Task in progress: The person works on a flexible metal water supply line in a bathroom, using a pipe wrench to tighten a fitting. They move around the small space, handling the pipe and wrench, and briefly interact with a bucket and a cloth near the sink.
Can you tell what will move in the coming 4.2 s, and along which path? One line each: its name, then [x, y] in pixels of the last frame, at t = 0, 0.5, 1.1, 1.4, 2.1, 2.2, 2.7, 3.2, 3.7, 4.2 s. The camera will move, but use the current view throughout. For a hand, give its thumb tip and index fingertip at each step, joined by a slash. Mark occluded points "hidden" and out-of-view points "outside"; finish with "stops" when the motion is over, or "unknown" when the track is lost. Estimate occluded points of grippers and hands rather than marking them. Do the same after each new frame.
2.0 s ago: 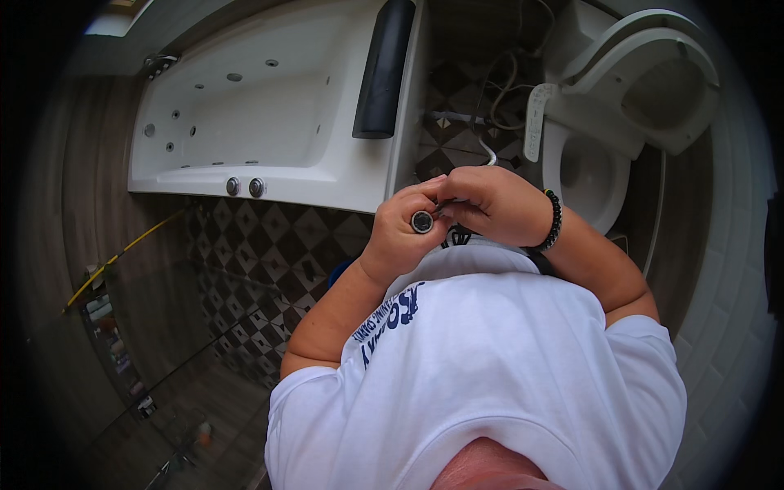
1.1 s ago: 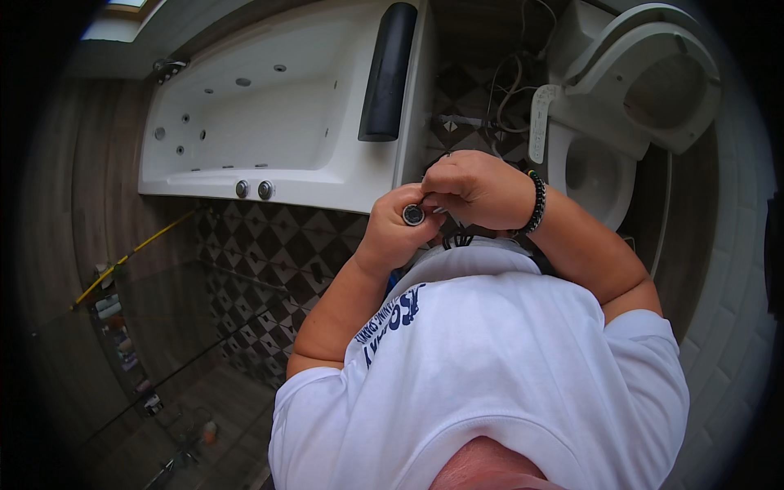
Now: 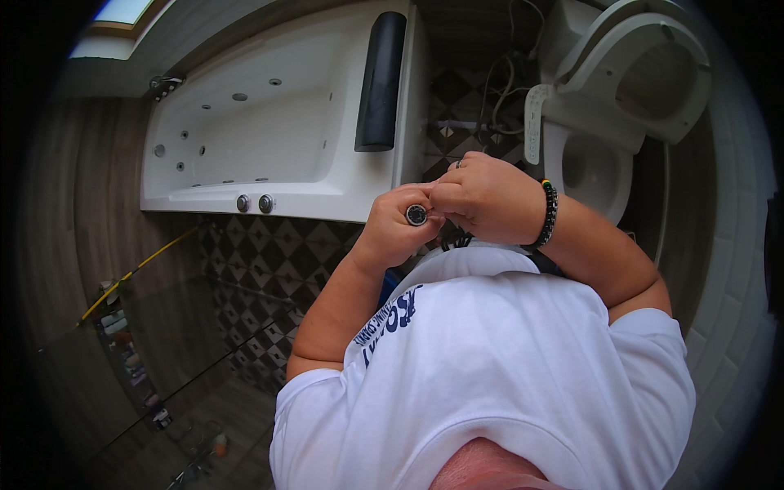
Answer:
chrome faucet with curved pipe: [418, 214] [427, 210] [402, 225] [409, 226] [411, 222] [412, 224] [416, 226] [417, 226] stops
small thin metal wrench: [436, 207] [443, 202] [420, 212] [419, 217] [424, 218] [427, 220] [431, 226] [433, 220] [436, 221] [439, 214]
left hand: [441, 224]/[438, 216] [447, 217]/[440, 212] [430, 230]/[425, 229] [438, 232]/[439, 225] stops
right hand: [446, 213]/[447, 210] [446, 208]/[450, 204] [426, 214]/[426, 208] [423, 222]/[431, 216] [430, 222]/[440, 216] [430, 222]/[440, 216] [434, 230]/[440, 225] stops

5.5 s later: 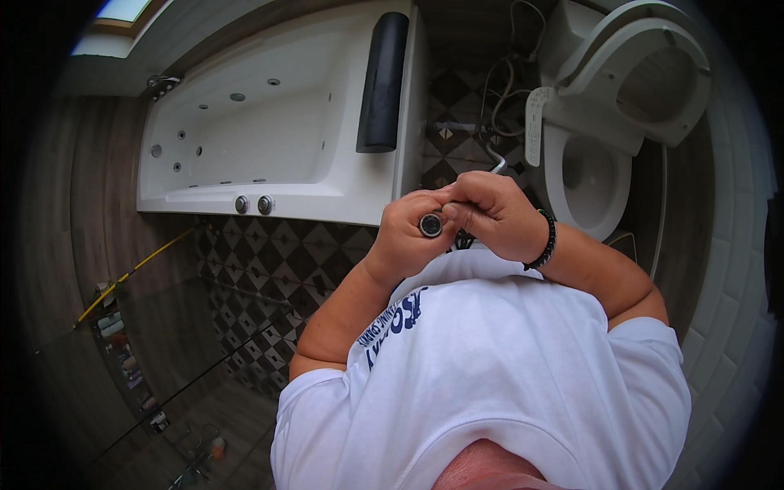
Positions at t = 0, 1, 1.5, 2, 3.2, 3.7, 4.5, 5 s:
chrome faucet with curved pipe: [432, 223] [489, 204] [483, 202] [479, 203] [473, 207] [472, 211] stops
left hand: [452, 229]/[454, 215] [495, 238]/[494, 227] [491, 238]/[483, 232] [487, 240]/[481, 232] [480, 240]/[473, 237] [479, 251]/[473, 243] [476, 251]/[466, 246] [477, 250]/[466, 246]
right hand: [447, 213]/[450, 210] [495, 226]/[498, 233] [486, 229]/[490, 238] [482, 232]/[488, 239] [488, 228]/[493, 237] [472, 241]/[480, 250] [467, 248]/[472, 253] [470, 248]/[467, 243]

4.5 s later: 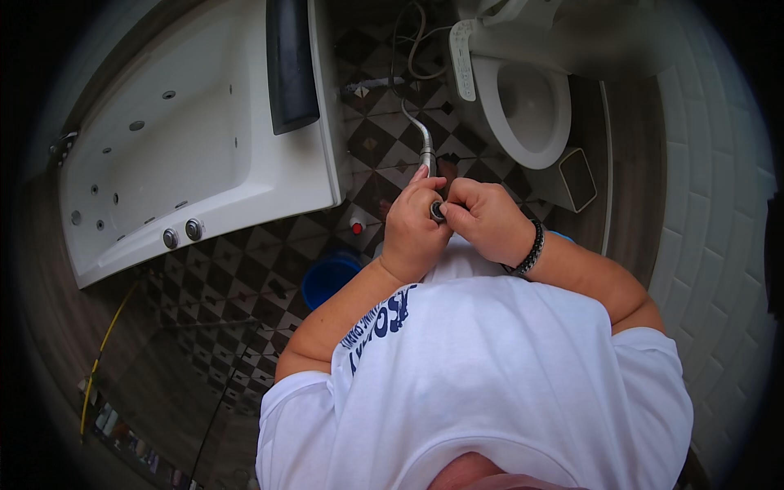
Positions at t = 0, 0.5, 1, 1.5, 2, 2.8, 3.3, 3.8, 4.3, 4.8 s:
right hand: [443, 210]/[450, 214] [448, 208]/[439, 203] [447, 204]/[443, 200] [438, 210]/[438, 209] [441, 201]/[449, 209] [441, 200]/[435, 197] [443, 195]/[436, 194] [441, 197]/[445, 200] [444, 192]/[439, 189] [446, 197]/[438, 196]

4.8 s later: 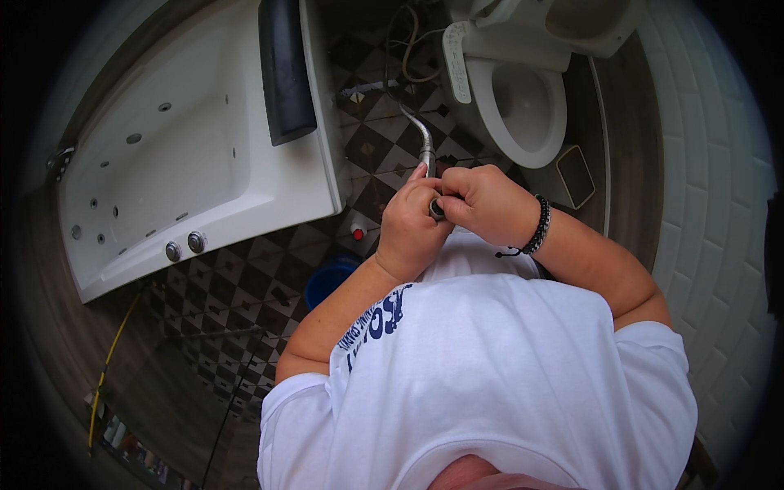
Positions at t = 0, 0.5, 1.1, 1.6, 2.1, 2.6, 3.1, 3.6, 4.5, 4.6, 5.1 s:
chrome faucet with curved pipe: [429, 165] [430, 165] [436, 166] [441, 162] [436, 162] [442, 167] [435, 167] [424, 169] [419, 120] [423, 115] [443, 76]
small thin metal wrench: hidden hidden [451, 196] hidden hidden hidden [463, 162] [455, 171] hidden hidden hidden
left hand: [450, 206]/[441, 202] [450, 203]/[445, 197] [451, 209]/[444, 202] [452, 201]/[441, 199] [450, 207]/[454, 185] [456, 210]/[452, 198] [425, 207]/[414, 211] [412, 214]/[399, 222] [417, 100]/[415, 109] [419, 90]/[418, 102] [441, 31]/[438, 53]
right hand: [448, 206]/[439, 204] [448, 205]/[443, 204] [460, 206]/[456, 202] [452, 197]/[447, 195] [456, 208]/[460, 203] [458, 210]/[463, 205] [472, 172]/[477, 172] [459, 183]/[459, 177] [452, 121]/[442, 103] [449, 123]/[441, 100] [441, 96]/[434, 68]

